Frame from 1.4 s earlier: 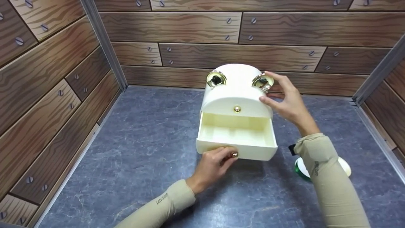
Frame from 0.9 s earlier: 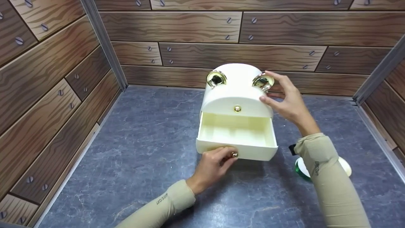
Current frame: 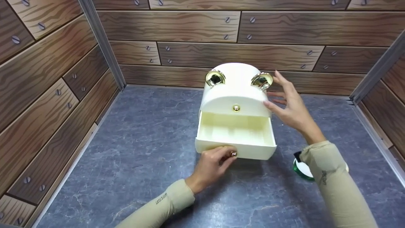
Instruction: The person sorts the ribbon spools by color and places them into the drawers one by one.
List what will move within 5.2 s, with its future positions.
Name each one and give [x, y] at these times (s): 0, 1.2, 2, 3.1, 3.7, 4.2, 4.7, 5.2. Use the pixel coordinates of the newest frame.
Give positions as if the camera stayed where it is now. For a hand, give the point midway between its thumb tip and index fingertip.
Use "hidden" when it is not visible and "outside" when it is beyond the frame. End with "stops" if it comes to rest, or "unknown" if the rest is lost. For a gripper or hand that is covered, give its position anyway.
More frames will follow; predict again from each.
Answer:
green ribbon spool: [304, 169] [304, 169] [304, 166] [293, 135] [263, 128] [247, 128] [238, 129] [236, 133]
right hand: [274, 92] [305, 163] [303, 167] [294, 139] [266, 133] [250, 133] [242, 134] [240, 138]

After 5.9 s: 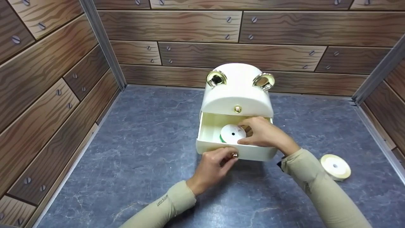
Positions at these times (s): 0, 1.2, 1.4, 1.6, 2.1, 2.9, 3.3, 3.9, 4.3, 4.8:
cream rectangular drawer with gold knob: [236, 149] [236, 149] [236, 150] [236, 149] [236, 149] [236, 149] [237, 147] [236, 141] [236, 138] [236, 134]
left hand: [242, 158] [242, 158] [242, 158] [242, 158] [243, 158] [243, 158] [243, 155] [243, 149] [243, 146] [243, 141]
right hand: [242, 138] [264, 98] [268, 90] [267, 89] [263, 90] stops

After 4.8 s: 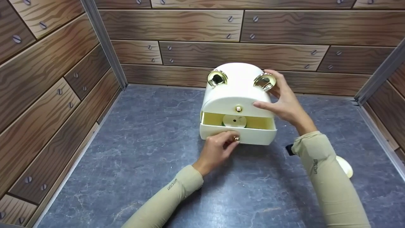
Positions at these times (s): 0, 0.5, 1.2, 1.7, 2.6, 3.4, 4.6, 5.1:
cream rectangular drawer with gold knob: [237, 134] [237, 130] [237, 127] [237, 125] stops
left hand: [244, 141] [243, 137] [243, 133] [243, 131] [243, 129] [243, 129] [243, 142] [236, 143]

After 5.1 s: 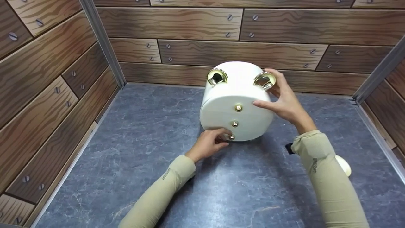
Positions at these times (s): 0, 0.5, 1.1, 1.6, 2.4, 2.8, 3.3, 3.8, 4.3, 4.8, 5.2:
cream curved-base drawer with gold knob: [234, 135] [234, 135] [234, 135] [234, 135] [234, 135] [234, 136] [234, 137] [233, 140] [234, 145] [234, 151] [234, 154]
left hand: [235, 142] [238, 142] [239, 140] [239, 140] [239, 141] [239, 142] [238, 143] [239, 147] [239, 153] [240, 160] [240, 164]

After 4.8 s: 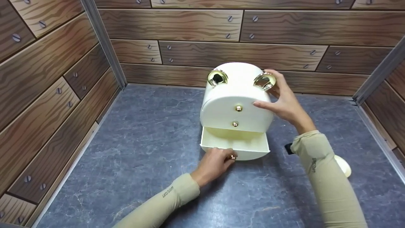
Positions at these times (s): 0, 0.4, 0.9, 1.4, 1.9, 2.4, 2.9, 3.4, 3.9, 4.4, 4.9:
cream ribbon spool: [342, 166] [342, 166] [342, 166] [342, 166] [342, 166] [342, 166] [342, 166] [342, 166] [334, 166] [331, 164] [320, 157]
left hand: [240, 160] [240, 165] [240, 167] stops

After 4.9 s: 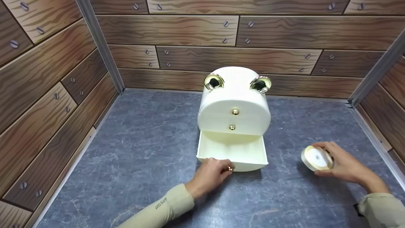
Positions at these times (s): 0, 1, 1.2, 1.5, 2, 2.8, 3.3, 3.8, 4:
cream ribbon spool: [316, 159] [279, 153] [275, 153] [271, 152] [267, 150] [263, 148] [255, 150] [225, 152] [225, 152]
right hand: [314, 161] [279, 156] [275, 156] [271, 156] [267, 153] [266, 151] stops

